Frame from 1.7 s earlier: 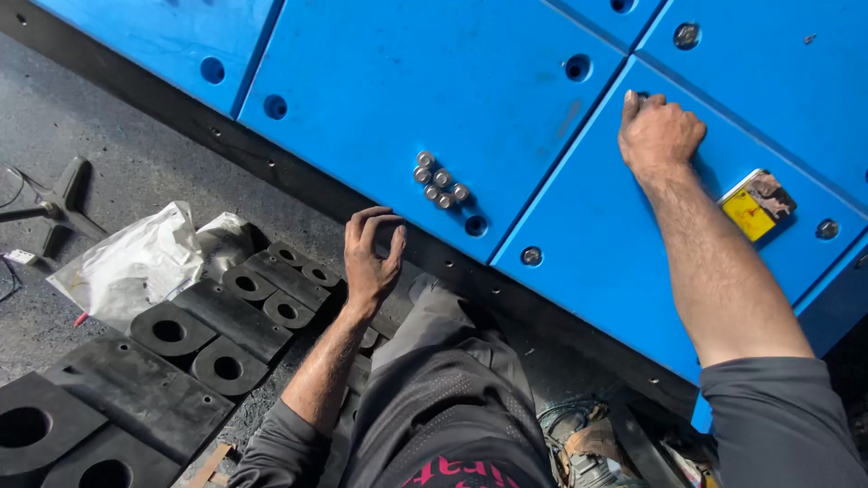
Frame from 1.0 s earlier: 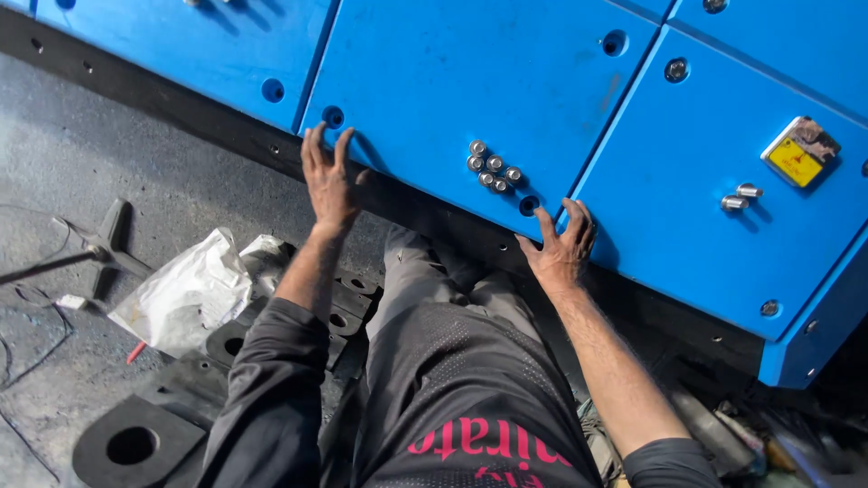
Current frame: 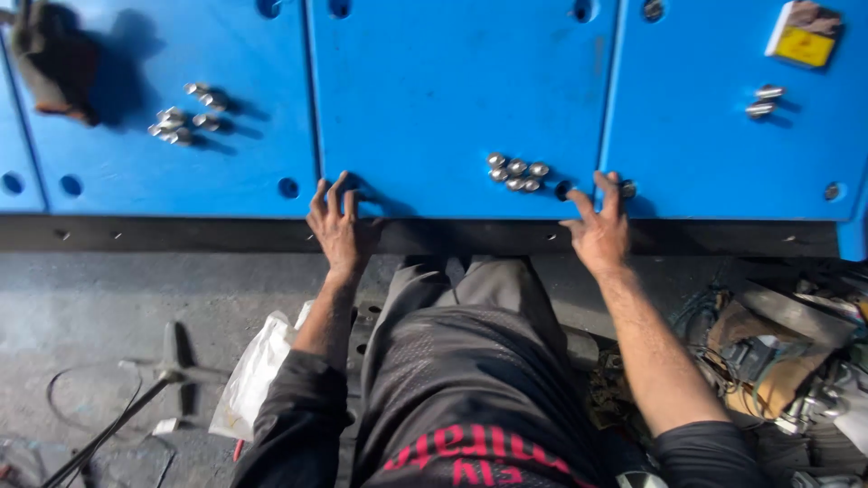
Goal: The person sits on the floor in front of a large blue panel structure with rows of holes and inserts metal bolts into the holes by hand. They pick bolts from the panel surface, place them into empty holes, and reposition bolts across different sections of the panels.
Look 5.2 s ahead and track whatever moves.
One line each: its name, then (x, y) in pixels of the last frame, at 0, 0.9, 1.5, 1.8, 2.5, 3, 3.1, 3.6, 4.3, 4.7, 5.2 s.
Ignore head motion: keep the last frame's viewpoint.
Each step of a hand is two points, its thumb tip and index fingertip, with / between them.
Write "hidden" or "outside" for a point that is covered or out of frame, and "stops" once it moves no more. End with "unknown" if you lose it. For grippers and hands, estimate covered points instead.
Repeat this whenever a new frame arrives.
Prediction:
left hand: (384, 221)/(361, 196) (355, 234)/(336, 184) (364, 230)/(346, 182) (366, 237)/(342, 185) (359, 224)/(336, 171) (344, 211)/(349, 186) (343, 204)/(350, 182) (335, 217)/(344, 192) (359, 214)/(361, 192) (370, 207)/(368, 179) (367, 207)/(367, 182)
right hand: (570, 217)/(571, 192) (567, 239)/(582, 217) (569, 234)/(593, 211) (575, 238)/(597, 223) (569, 233)/(595, 216) (573, 225)/(594, 203) (573, 224)/(594, 203) (577, 226)/(584, 198) (588, 214)/(601, 188) (585, 215)/(596, 192) (574, 216)/(590, 190)

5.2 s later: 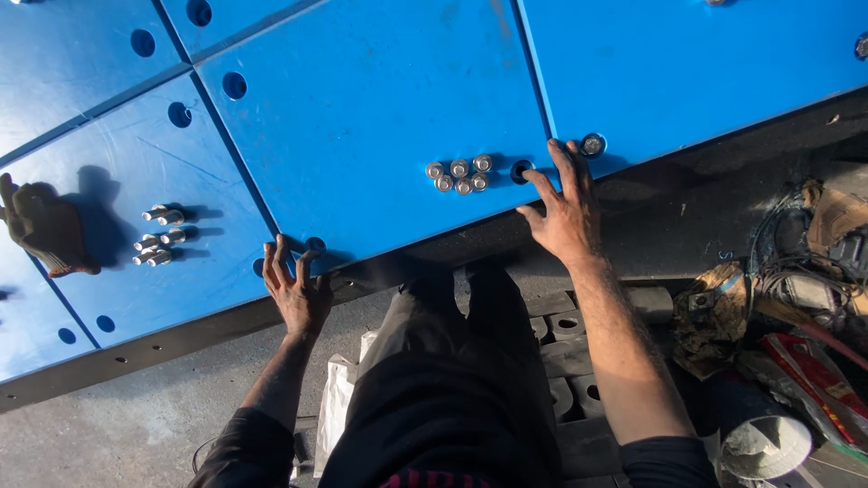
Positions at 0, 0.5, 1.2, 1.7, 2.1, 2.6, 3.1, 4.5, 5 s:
steel bolt: (481, 164) (481, 164) (481, 164) (481, 164) (481, 164) (524, 133) outside outside outside
steel bolt: (435, 171) (435, 171) (435, 171) (435, 171) (435, 171) (445, 181) (384, 168) (195, 99) (229, 78)
left hand: (329, 271)/(316, 253) (319, 283)/(305, 265) (317, 278)/(303, 259) (319, 276)/(304, 257) (324, 283)/(310, 260) (435, 201)/(438, 172) (389, 173)/(386, 154) (195, 94)/(192, 93) (214, 90)/(207, 68)
right hand: (524, 212)/(529, 183) (543, 209)/(549, 208) (550, 204)/(554, 200) (530, 219)/(527, 185) (508, 204)/(516, 178) (513, 137)/(521, 126) outside outside outside

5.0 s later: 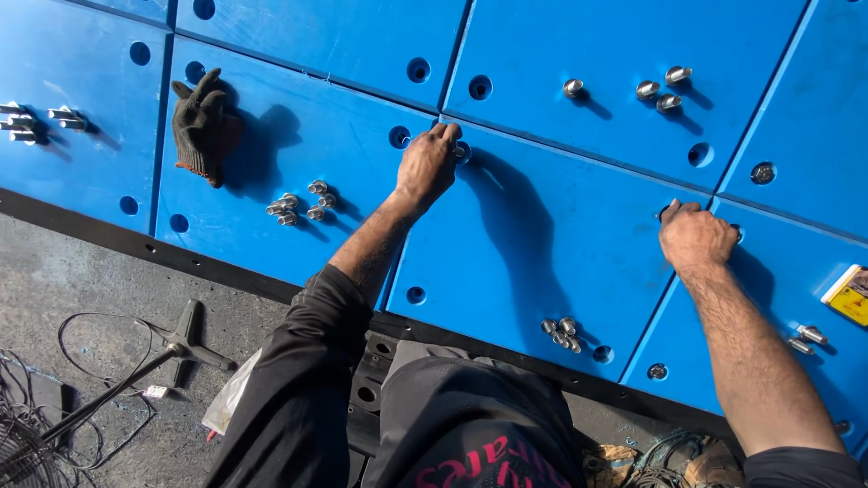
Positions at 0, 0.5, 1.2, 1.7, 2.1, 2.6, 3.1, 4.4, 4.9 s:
steel bolt: (665, 214) (699, 228) stops
steel bolt: (458, 150) hidden hidden hidden hidden hidden (479, 139) stops
steel bolt: (574, 344) (574, 344) (574, 344) (572, 338) (629, 376) (620, 347) (621, 345) hidden hidden
steel bolt: (549, 327) (549, 327) (549, 327) (549, 327) (549, 327) (549, 327) (549, 327) (414, 293) (402, 285)
left hand: (446, 152)/(454, 137) (450, 154)/(456, 146) (447, 147)/(456, 141) (459, 146)/(462, 132) (469, 144)/(472, 138) (479, 142)/(474, 135) (524, 266)/(531, 254) (433, 308)/(424, 293) (411, 296)/(407, 279)
right hand: (672, 207)/(688, 228) (624, 274)/(631, 293) (582, 355)/(592, 341) (565, 343)/(579, 331) (624, 366)/(635, 370) (615, 350)/(627, 340) (613, 347)/(626, 343) (618, 330)/(630, 351) (623, 334)/(638, 351)

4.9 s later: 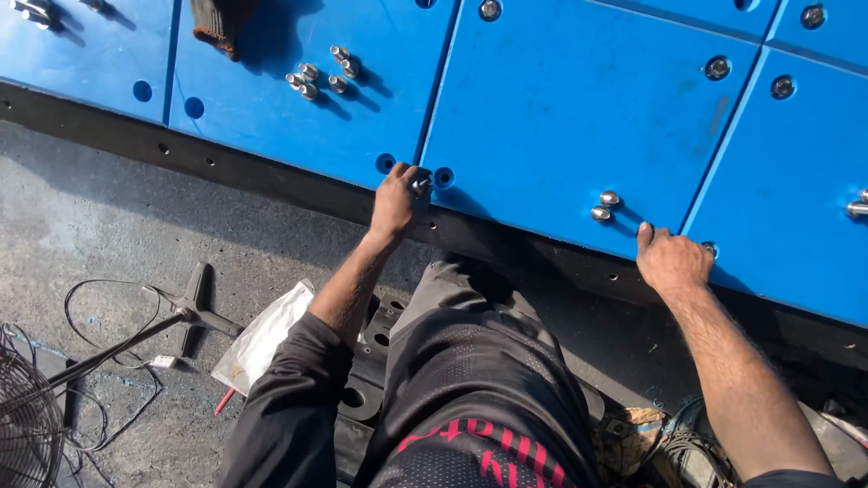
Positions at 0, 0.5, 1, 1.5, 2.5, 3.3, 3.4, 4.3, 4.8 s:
left hand: (430, 189)/(426, 173) (449, 174)/(448, 162) (449, 169)/(448, 167) (445, 177)/(453, 172) (447, 177)/(448, 173) (449, 179)/(448, 167) (436, 187)/(453, 170) (441, 181)/(453, 165) (428, 190)/(442, 167)
right hand: (644, 231)/(660, 252) (646, 228)/(673, 237) (644, 237)/(675, 228) (646, 232)/(672, 227) (645, 233)/(668, 228) (645, 229)/(667, 228) (646, 226)/(666, 240) (644, 234)/(665, 228) (644, 243)/(670, 235)

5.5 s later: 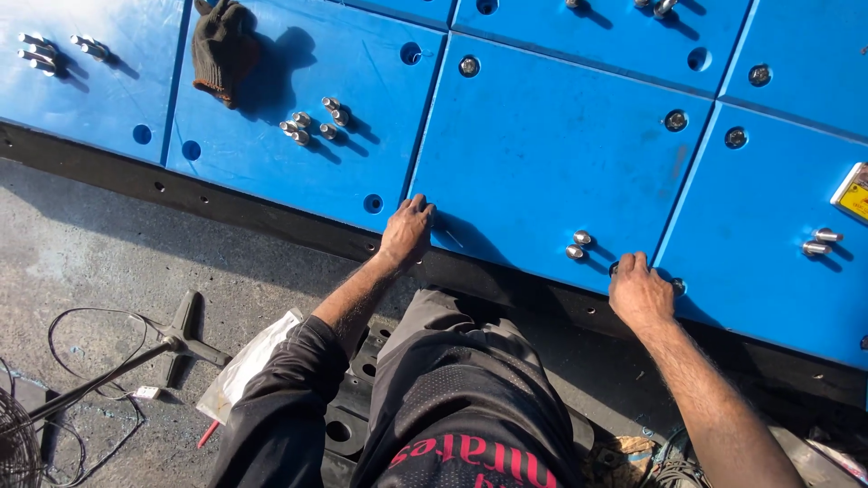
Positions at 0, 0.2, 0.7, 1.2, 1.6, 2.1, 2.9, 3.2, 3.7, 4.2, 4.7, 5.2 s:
steel bolt: (675, 121) (675, 121) (675, 121) (675, 121) (675, 121) (675, 121) (668, 108) (669, 107) (665, 115) (668, 113) (666, 122) (656, 126)
steel bolt: (614, 268) (615, 272) (616, 273) (616, 270) (619, 267) (627, 250) stops
left hand: (426, 217)/(432, 203) (424, 221)/(433, 203) (430, 221)/(434, 206) (431, 225)/(441, 207) (434, 231)/(444, 210) (433, 223)/(441, 215) (471, 61)/(480, 52) (471, 63)/(478, 49) (477, 60)/(485, 47) (471, 64)/(487, 46) (479, 57)/(483, 49) (479, 69)/(479, 53)
right hand: (614, 277)/(632, 267) (614, 274)/(637, 273) (614, 274)/(637, 272) (617, 275)/(635, 269) (616, 274)/(635, 272) (625, 256)/(646, 262) (669, 107)/(688, 123) (667, 114)/(690, 113) (666, 112)/(687, 118) (667, 115)/(690, 107) (668, 119)/(691, 127) (659, 120)/(682, 114)

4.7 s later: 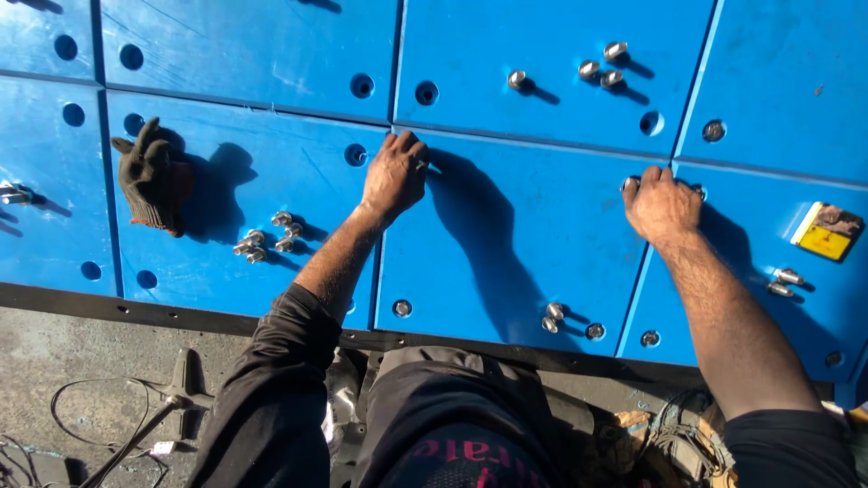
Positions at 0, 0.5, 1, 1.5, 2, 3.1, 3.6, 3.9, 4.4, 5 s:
steel bolt: (631, 186) (619, 198) (645, 209) stops
steel bolt: (419, 155) (406, 171) (428, 184) (428, 184) (428, 184) hidden hidden hidden hidden hidden
steel bolt: (555, 310) (555, 310) (555, 335) (548, 339) (541, 343) stops
steel bolt: (549, 324) (549, 324) (548, 342) (526, 340) (504, 337) stops
steel bolt: (518, 79) (518, 79) (518, 79) (518, 79) (518, 79) (420, 135) (428, 128) (432, 127) (434, 121) (433, 119)
steel bolt: (612, 79) (612, 79) (612, 79) (612, 79) (612, 79) (702, 130) (671, 144) (673, 146) (674, 142) (671, 139)
left hand: (420, 167)/(423, 160) (423, 184)/(420, 169) (552, 361)/(569, 342) (517, 355)/(526, 340) (522, 361)/(515, 327) (441, 121)/(435, 104) (440, 137)/(442, 124) (441, 135)/(441, 119) stops
right hand: (632, 188)/(657, 189) (621, 201)/(646, 186) (596, 286)/(603, 295) (559, 376)/(556, 344) (626, 244)/(635, 240) (701, 130)/(716, 111) (668, 151)/(680, 136) (673, 154)/(678, 137) (669, 145)/(690, 144) (671, 140)/(690, 132)

